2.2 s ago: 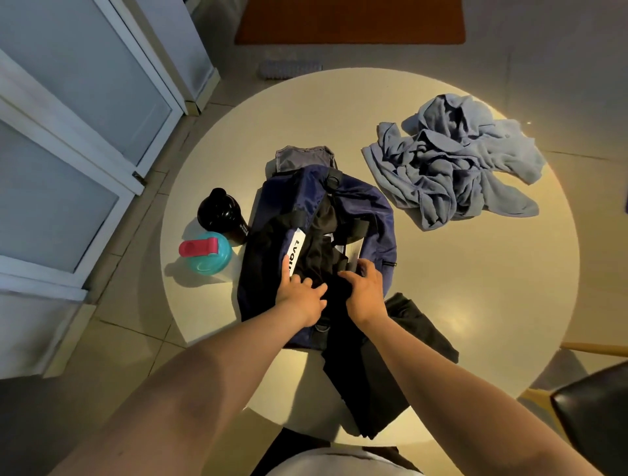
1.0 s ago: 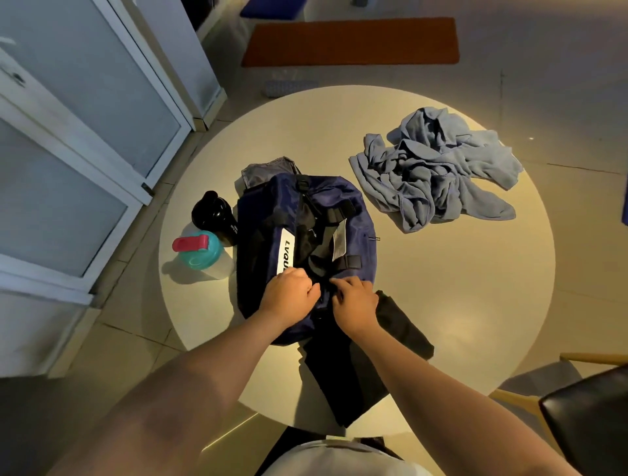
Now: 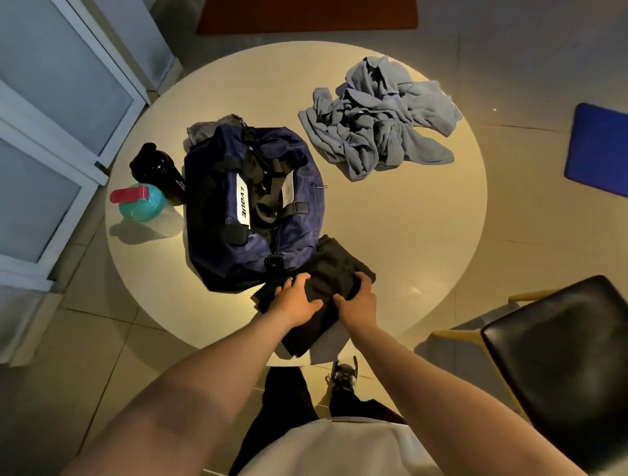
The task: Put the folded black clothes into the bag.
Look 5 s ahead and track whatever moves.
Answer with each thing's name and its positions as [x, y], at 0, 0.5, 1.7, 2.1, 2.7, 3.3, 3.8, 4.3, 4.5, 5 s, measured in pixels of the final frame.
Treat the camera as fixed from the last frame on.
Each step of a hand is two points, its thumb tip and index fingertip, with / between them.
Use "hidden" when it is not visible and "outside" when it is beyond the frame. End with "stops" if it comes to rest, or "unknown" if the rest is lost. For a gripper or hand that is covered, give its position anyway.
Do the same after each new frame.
navy duffel bag: [253, 206] [253, 206] [253, 206] [253, 206] [256, 216] [262, 221] [262, 216] [257, 213] stops
folded black garment: [316, 292] [344, 292] [290, 208] [289, 213] [267, 199] [249, 187] [246, 177] [246, 177] [249, 175] [250, 173]
left hand: [320, 301]/[308, 276] [344, 300]/[335, 273] [287, 201]/[279, 194] [283, 178]/[277, 175] [244, 176]/[244, 174] [206, 200]/[213, 168] [206, 194]/[209, 160] [198, 190]/[198, 150] [197, 190]/[195, 149] [200, 182]/[191, 139]
right hand: [336, 294]/[354, 275] [357, 289]/[367, 277] [296, 198]/[302, 177] [297, 199]/[295, 195] [279, 183]/[288, 177] [269, 186]/[269, 169] [233, 188]/[247, 172] [218, 171]/[246, 164] [228, 177]/[247, 165] [212, 173]/[241, 163]

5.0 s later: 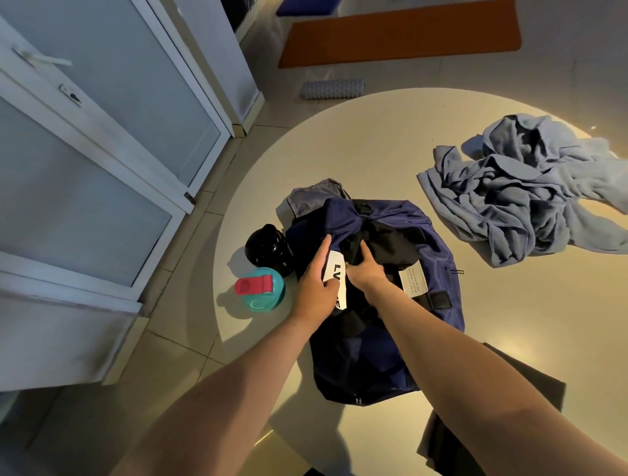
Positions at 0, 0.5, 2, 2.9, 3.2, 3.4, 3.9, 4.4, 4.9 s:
navy duffel bag: [376, 299] [372, 299] [364, 295] [377, 296] [381, 303] [381, 303] [381, 303] [381, 303] [381, 298]
folded black garment: [378, 260] [370, 257] [382, 268] [399, 287] [399, 287] [399, 287] [399, 287] [399, 287] hidden
folded black garment: [491, 414] [491, 414] [491, 414] [491, 414] [491, 414] [490, 428] [479, 431] [477, 391] [409, 343]
left hand: [333, 281]/[330, 234] [332, 282]/[325, 238] [378, 280]/[381, 257] [458, 291]/[446, 277] [490, 359]/[496, 344] [498, 395]/[502, 383] [500, 446]/[487, 403] [498, 396]/[512, 378] [383, 339]/[373, 315]
right hand: [337, 258]/[363, 242] [341, 251]/[327, 261] [435, 285]/[419, 258] [481, 294]/[465, 290] [524, 344]/[503, 346] [533, 385]/[515, 372] [529, 453]/[525, 408] [518, 404]/[506, 366] [449, 350]/[439, 319]

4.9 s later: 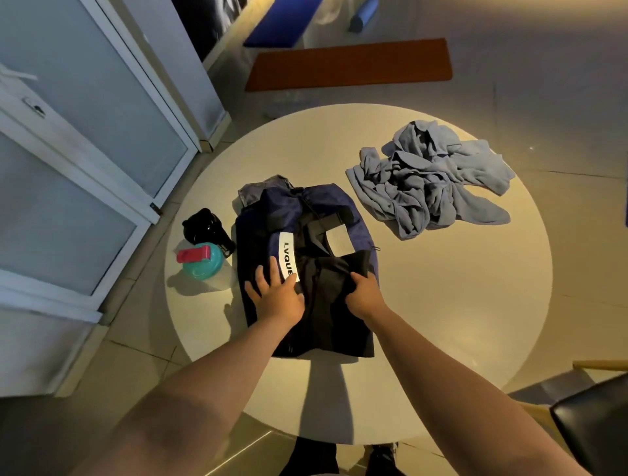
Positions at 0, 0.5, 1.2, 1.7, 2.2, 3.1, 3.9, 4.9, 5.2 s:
folded black garment: [332, 302] [329, 297] [322, 267] [305, 270] [306, 271] [308, 263] [310, 266] [314, 265] [306, 266]
left hand: [300, 290]/[295, 273] [295, 299]/[291, 286] [276, 300]/[271, 267] [279, 295]/[269, 259] [273, 300]/[267, 263] [271, 303]/[268, 266] [307, 303]/[309, 307] [309, 314]/[309, 321] [297, 309]/[285, 324]
right hand: [352, 295]/[348, 274] [343, 282]/[341, 256] [332, 277]/[331, 243] [314, 294]/[291, 270] [306, 277]/[314, 263] [288, 303]/[289, 291] [317, 310]/[318, 307] [320, 293]/[306, 287] [303, 310]/[288, 303]

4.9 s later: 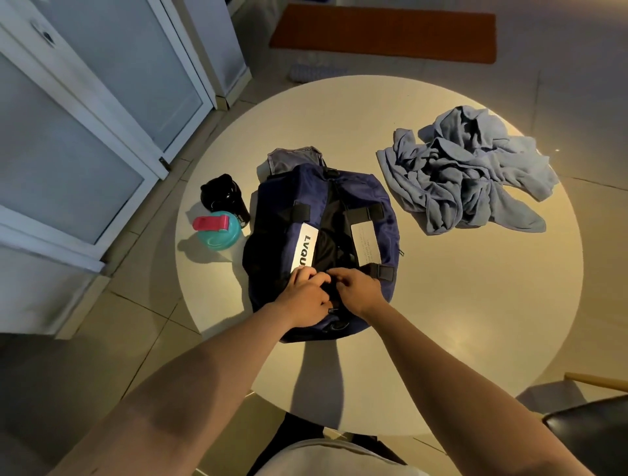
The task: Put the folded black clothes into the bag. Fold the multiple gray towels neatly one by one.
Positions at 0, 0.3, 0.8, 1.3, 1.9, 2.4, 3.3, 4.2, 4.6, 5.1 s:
gray towel: [419, 183] [419, 183] [419, 183] [419, 183] [419, 183] [419, 183] [431, 188] [408, 192] [403, 209] [429, 258]
left hand: [327, 302]/[325, 308] [317, 296]/[302, 310] [305, 286]/[305, 275] [291, 273]/[296, 238] [300, 278]/[304, 243] [353, 288]/[354, 266] [465, 238]/[461, 222] [456, 238]/[444, 223] [473, 266]/[458, 257] [518, 319]/[534, 318]
right hand: [340, 281]/[326, 273] [319, 296]/[304, 286] [315, 259]/[319, 243] [308, 241]/[303, 259] [338, 258]/[335, 250] [382, 281]/[370, 275] [496, 246]/[479, 237] [476, 225]/[462, 215] [480, 237]/[471, 219] [520, 280]/[506, 258]

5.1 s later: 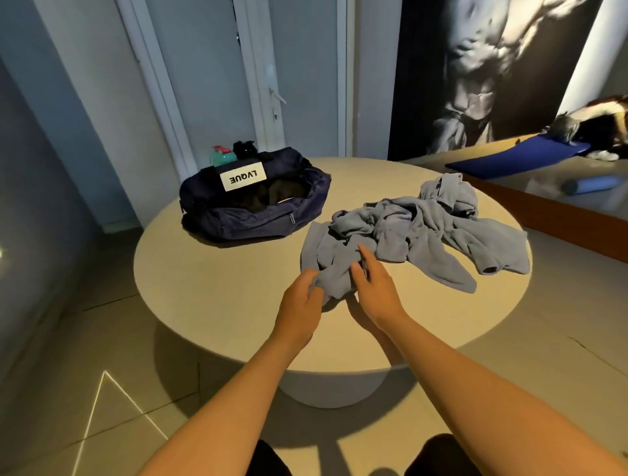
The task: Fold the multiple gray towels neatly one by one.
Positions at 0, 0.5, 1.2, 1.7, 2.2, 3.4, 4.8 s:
gray towel: [334, 263] [338, 292] [330, 292] [353, 312] [313, 343] [360, 307] [355, 303]
left hand: [317, 289]/[327, 289] [327, 292]/[332, 281] [326, 286]/[327, 295] [354, 317]/[353, 332] [274, 317]/[285, 320] [331, 292]/[337, 291] [268, 294]/[273, 282]
right hand: [352, 264]/[359, 245] [359, 282]/[347, 274] [354, 283]/[349, 293] [356, 299]/[347, 283] [323, 312]/[323, 307] [394, 300]/[392, 280] [287, 301]/[283, 290]

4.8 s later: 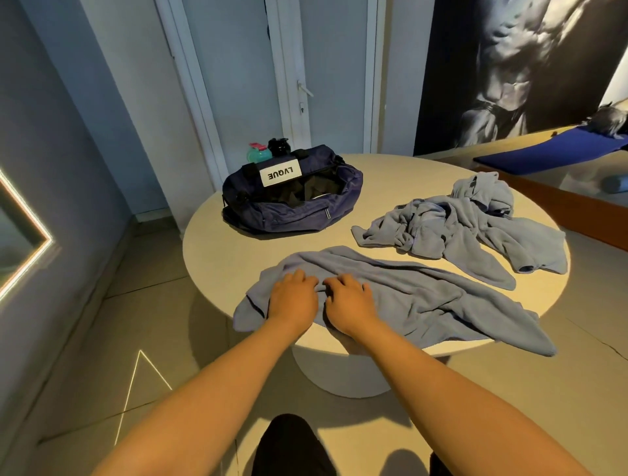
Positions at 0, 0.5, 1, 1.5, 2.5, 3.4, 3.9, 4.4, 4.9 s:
gray towel: [388, 299] [386, 304] [376, 299] [376, 298] [376, 292] [353, 289] [333, 292] [323, 280] [332, 275]
gray towel: [446, 230] [446, 230] [446, 230] [446, 230] [446, 230] [446, 230] [446, 230] [441, 213] [443, 207]
left hand: [311, 288]/[314, 277] [285, 282]/[288, 277] [273, 271]/[279, 258] [287, 288]/[282, 271] [302, 284]/[292, 257] [278, 271]/[268, 255] [387, 269]/[389, 262] [419, 256]/[413, 232] [406, 240]/[403, 246]
right hand: [329, 296]/[324, 285] [313, 278]/[316, 276] [304, 290]/[308, 264] [299, 289]/[308, 266] [308, 282]/[312, 261] [313, 277]/[320, 267] [433, 260]/[443, 252] [423, 239]/[429, 226] [434, 243]/[432, 251]

